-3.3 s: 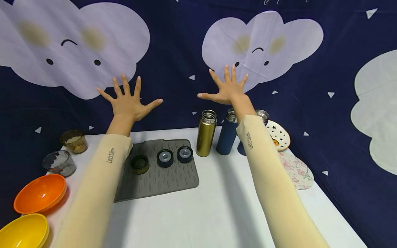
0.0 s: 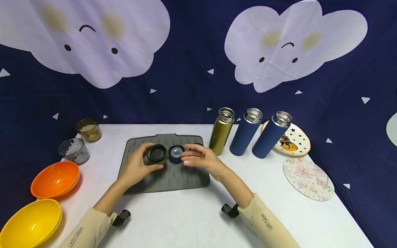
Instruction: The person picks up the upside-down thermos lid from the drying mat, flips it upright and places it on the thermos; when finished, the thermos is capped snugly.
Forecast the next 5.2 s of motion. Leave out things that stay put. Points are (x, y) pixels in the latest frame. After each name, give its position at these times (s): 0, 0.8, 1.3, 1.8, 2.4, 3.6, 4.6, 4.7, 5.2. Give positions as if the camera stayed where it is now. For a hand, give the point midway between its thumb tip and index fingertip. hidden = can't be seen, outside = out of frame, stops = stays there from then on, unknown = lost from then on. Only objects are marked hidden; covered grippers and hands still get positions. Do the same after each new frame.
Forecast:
gold thermos lid: (157, 154) (176, 164) (179, 165) (183, 166) (182, 170) (224, 112) (226, 114) stops
left hand: (158, 156) (177, 164) (178, 168) (180, 163) (189, 170) (228, 110) stops
right hand: (185, 154) (181, 163) (183, 163) (184, 172) (182, 176) (222, 122) stops

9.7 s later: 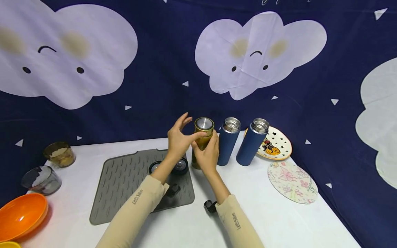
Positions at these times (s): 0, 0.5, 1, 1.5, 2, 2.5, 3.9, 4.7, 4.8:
blue lid with steel top: (155, 168) (155, 168) (156, 170) (157, 171) (158, 166) (170, 177) (165, 190) (160, 187) (160, 187)
left hand: (194, 121) (210, 126) (206, 130) (160, 167) (165, 165) (177, 175) (177, 188) (169, 185) (169, 185)
right hand: (204, 135) (205, 136) (204, 136) (201, 137) (201, 152) (178, 171) (170, 193) (231, 143) (230, 140)

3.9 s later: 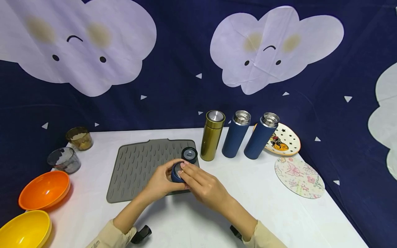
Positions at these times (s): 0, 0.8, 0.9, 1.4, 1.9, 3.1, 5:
blue lid with steel top: (180, 172) (174, 171) (175, 171) (175, 171) (181, 168) (237, 136) (234, 137)
blue thermos: (236, 134) (236, 134) (236, 134) (237, 136) (230, 153) (228, 159) (226, 161)
left hand: (188, 174) (180, 172) (180, 172) (181, 172) (186, 169) (240, 136) (233, 137)
right hand: (183, 178) (241, 136) (240, 133) (238, 133) (232, 150) (229, 147) (227, 150)

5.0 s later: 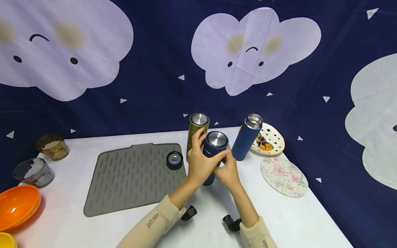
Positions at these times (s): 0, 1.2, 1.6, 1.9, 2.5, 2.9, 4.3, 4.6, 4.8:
blue lid with steel top: (216, 142) (220, 145) (213, 146) (211, 151) (213, 151) (205, 161) (225, 120) stops
blue thermos: (212, 165) (211, 169) (211, 169) (207, 174) (206, 174) (200, 181) (216, 141) stops
left hand: (217, 140) (223, 143) (220, 143) (219, 152) (217, 151) (209, 166) (169, 161) (176, 161) (177, 161)
right hand: (213, 153) (214, 155) (212, 158) (207, 158) (207, 159) (200, 170) (220, 128) (224, 133) (225, 140)

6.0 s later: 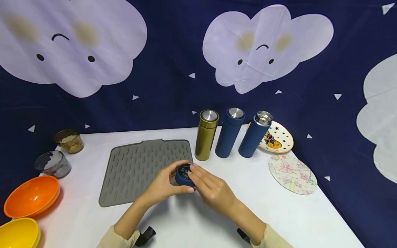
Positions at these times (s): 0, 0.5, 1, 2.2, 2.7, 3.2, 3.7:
blue lid with temperature display: (185, 175) (183, 178) (180, 178) (203, 154) (233, 137) stops
blue thermos: (254, 134) (254, 134) (254, 134) (228, 156) (227, 159) stops
left hand: (190, 174) (191, 178) (186, 179) (208, 153) (238, 137) (237, 141) (223, 133)
right hand: (192, 178) (193, 181) (262, 127) (226, 149) stops

